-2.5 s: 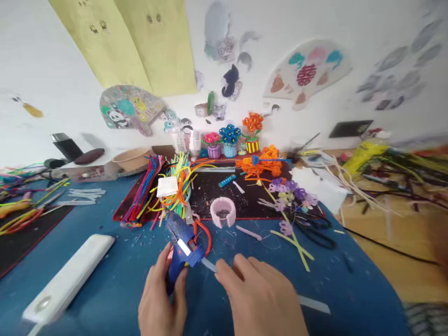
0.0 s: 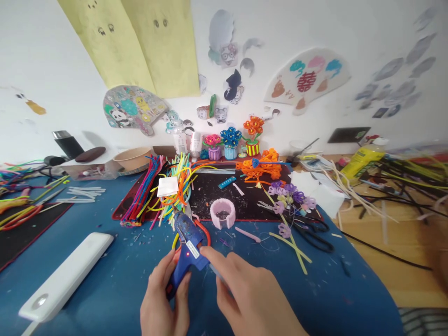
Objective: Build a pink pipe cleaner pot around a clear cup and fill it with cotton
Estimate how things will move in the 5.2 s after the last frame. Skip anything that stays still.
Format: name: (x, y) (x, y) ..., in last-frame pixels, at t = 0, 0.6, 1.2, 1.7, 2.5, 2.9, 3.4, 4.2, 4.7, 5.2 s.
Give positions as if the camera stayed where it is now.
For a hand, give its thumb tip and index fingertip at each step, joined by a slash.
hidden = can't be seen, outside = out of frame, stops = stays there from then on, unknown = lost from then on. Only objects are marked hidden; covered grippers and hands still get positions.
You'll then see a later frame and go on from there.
blue hot glue gun: (189, 248) (195, 239) (201, 230) (195, 230) (192, 231) (194, 232) (198, 233) (195, 243) (190, 246) (194, 231)
long translucent glue stick: (216, 272) (217, 260) (219, 249) (221, 262) (218, 259) (218, 256) (221, 258) (213, 264) (210, 277) (211, 254)
left hand: (181, 272)/(172, 253) (185, 255)/(176, 240) (193, 247)/(186, 230) (190, 245)/(179, 230) (187, 246)/(176, 232) (189, 250)/(180, 236) (190, 250)/(185, 235) (189, 268)/(185, 255) (184, 269)/(176, 249) (188, 254)/(187, 231)
right hand: (228, 279)/(202, 251) (216, 264)/(205, 242) (225, 240)/(210, 231) (225, 271)/(223, 278) (217, 263)/(205, 232) (220, 261)/(202, 235) (222, 261)/(205, 237) (212, 269)/(222, 291) (209, 281)/(209, 289) (213, 258)/(212, 276)

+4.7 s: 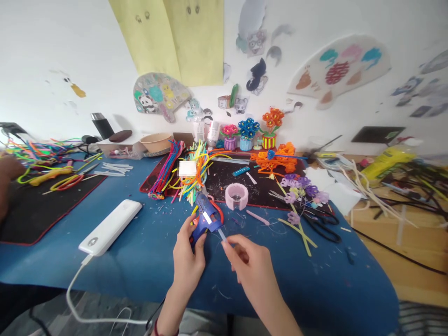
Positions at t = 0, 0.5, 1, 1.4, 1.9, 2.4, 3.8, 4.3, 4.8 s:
blue hot glue gun: (206, 217) (210, 205) (205, 189) (207, 189) (208, 192) (209, 193) (208, 192) (210, 194) (212, 200)
long translucent glue stick: (224, 239) (226, 222) (225, 220) (225, 221) (235, 256) (252, 268) (246, 258) (247, 256) (238, 262)
left hand: (200, 233)/(195, 217) (204, 222)/(205, 204) (203, 200)/(198, 188) (205, 201)/(200, 188) (206, 203)/(202, 190) (206, 203)/(202, 190) (205, 204)/(201, 192) (208, 205)/(204, 193) (202, 209)/(202, 197)
right hand: (224, 240)/(222, 248) (227, 225)/(225, 240) (219, 207)/(215, 209) (221, 206)/(226, 225) (217, 213)/(216, 199) (220, 210)/(216, 197) (218, 206)/(218, 220) (222, 206)/(220, 219) (221, 211)/(216, 224)

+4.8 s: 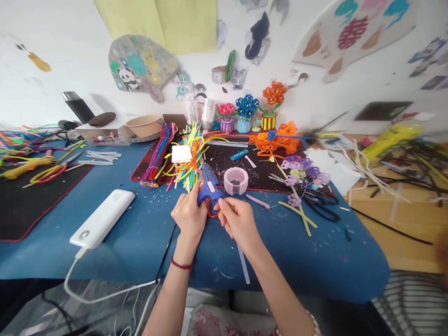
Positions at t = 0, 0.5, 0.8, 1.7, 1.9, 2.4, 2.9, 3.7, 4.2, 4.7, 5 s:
blue hot glue gun: (209, 187) (202, 185) (204, 184) (205, 186) (206, 186) (206, 189) (204, 195) (183, 209) (174, 207) (174, 201) (175, 200)
long translucent glue stick: (239, 249) (232, 241) (235, 248) (236, 256) (234, 255) (238, 273) (225, 262) (173, 255) (140, 251) (116, 244) (114, 234)
left hand: (199, 197)/(198, 184) (192, 197)/(192, 182) (194, 197)/(195, 183) (195, 198)/(196, 181) (195, 199)/(197, 181) (194, 201)/(197, 183) (191, 203)/(195, 187) (191, 207)/(188, 203) (196, 211)/(189, 205) (191, 210)/(185, 220) (189, 209)/(180, 227)
right hand: (219, 198)/(215, 211) (214, 201)/(209, 219) (215, 199)/(215, 218) (215, 207)/(215, 192) (217, 207)/(211, 193) (217, 206)/(211, 195) (210, 227)/(206, 242) unknown

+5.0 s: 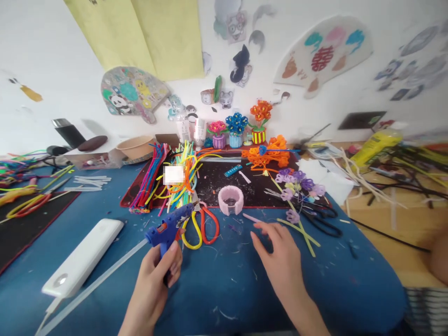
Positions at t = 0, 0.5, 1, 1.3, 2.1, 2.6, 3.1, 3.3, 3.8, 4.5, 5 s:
blue hot glue gun: (167, 231) (172, 229) (162, 235) (157, 245) (163, 259) (162, 258) (162, 258) (162, 258) (158, 258) (158, 259) (169, 263)
long translucent glue stick: (94, 285) (101, 274) (82, 283) (70, 293) (92, 306) (95, 306) (96, 305) (96, 305) (94, 305) (101, 312) (118, 316)
short pink pipe cleaner strip: (253, 219) (255, 219) (234, 225) (209, 225) (201, 221) (203, 221) (207, 220) (208, 220) (212, 218) stops
left hand: (182, 241)/(173, 263) (179, 240)/(173, 266) (167, 247)/(170, 268) (160, 261)/(177, 262) (167, 275)/(170, 297) (168, 277)/(174, 285) (166, 276)/(170, 288) (166, 275)/(173, 282) (161, 273)/(164, 292) (163, 275)/(167, 264) unknown
right hand: (254, 232)/(253, 228) (263, 224)/(260, 222) (243, 232)/(244, 236) (215, 225)/(217, 228) (216, 220)/(217, 224) (217, 220)/(218, 224) (220, 219)/(221, 222) (222, 219)/(223, 222) (226, 219)/(227, 223) (231, 217)/(234, 221) (228, 219)/(232, 222)

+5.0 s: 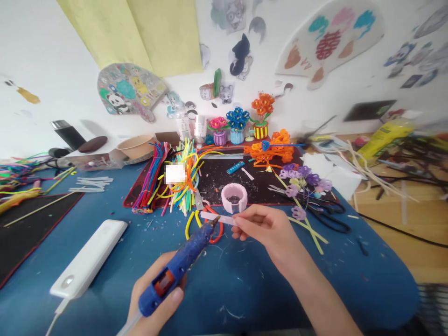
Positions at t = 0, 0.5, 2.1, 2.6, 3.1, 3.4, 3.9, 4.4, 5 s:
blue hot glue gun: (173, 266) (183, 269) hidden hidden (160, 247) (159, 238) (164, 237) stops
long translucent glue stick: (124, 320) (141, 323) hidden hidden (167, 296) (204, 274) (235, 279) stops
short pink pipe cleaner strip: (218, 217) (218, 217) (222, 215) (225, 218) (242, 216) (258, 218) (268, 216) (267, 208) (260, 207)
right hand: (233, 219)/(237, 222) (233, 219)/(235, 223) (238, 219)/(241, 221) (241, 220)/(243, 222) (260, 218)/(259, 219) (275, 222)/(273, 223) (283, 220)/(284, 225) (280, 218)/(278, 223) (268, 215)/(269, 220)

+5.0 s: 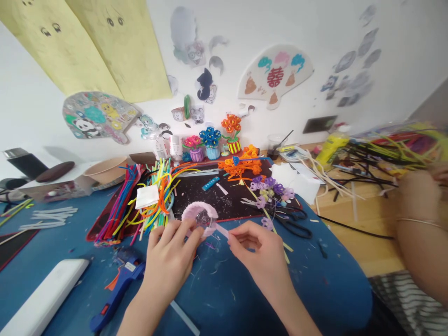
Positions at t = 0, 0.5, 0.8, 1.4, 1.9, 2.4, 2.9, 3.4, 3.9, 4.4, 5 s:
short pink pipe cleaner strip: (221, 230) (218, 228) (218, 228) (214, 234) (229, 267) (225, 269) (222, 270) (220, 266) (217, 260) (221, 251) (218, 241)
clear cup covered in pink pipe cleaners: (201, 219) (207, 221) (207, 219) (200, 224) (216, 261) (215, 265) (214, 266) (213, 266) (213, 260) (217, 250) (221, 241)
left hand: (196, 233)/(203, 232) (202, 243)/(212, 235) (206, 240)/(215, 234) (199, 240)/(208, 239) (205, 247)/(205, 263) (203, 247)/(203, 265) (202, 247)/(204, 261) (204, 247)/(203, 257) (205, 239)/(207, 249) (203, 234)/(208, 231) (216, 258)/(210, 216)
right hand: (229, 237)/(230, 241) (223, 231)/(224, 226) (221, 228)/(223, 225) (228, 227)/(237, 217) (209, 243)/(206, 220) (217, 261)/(209, 221) (216, 282)/(203, 236) (216, 313)/(200, 239) (218, 291)/(201, 239) (227, 275)/(212, 216) (241, 256)/(216, 215)

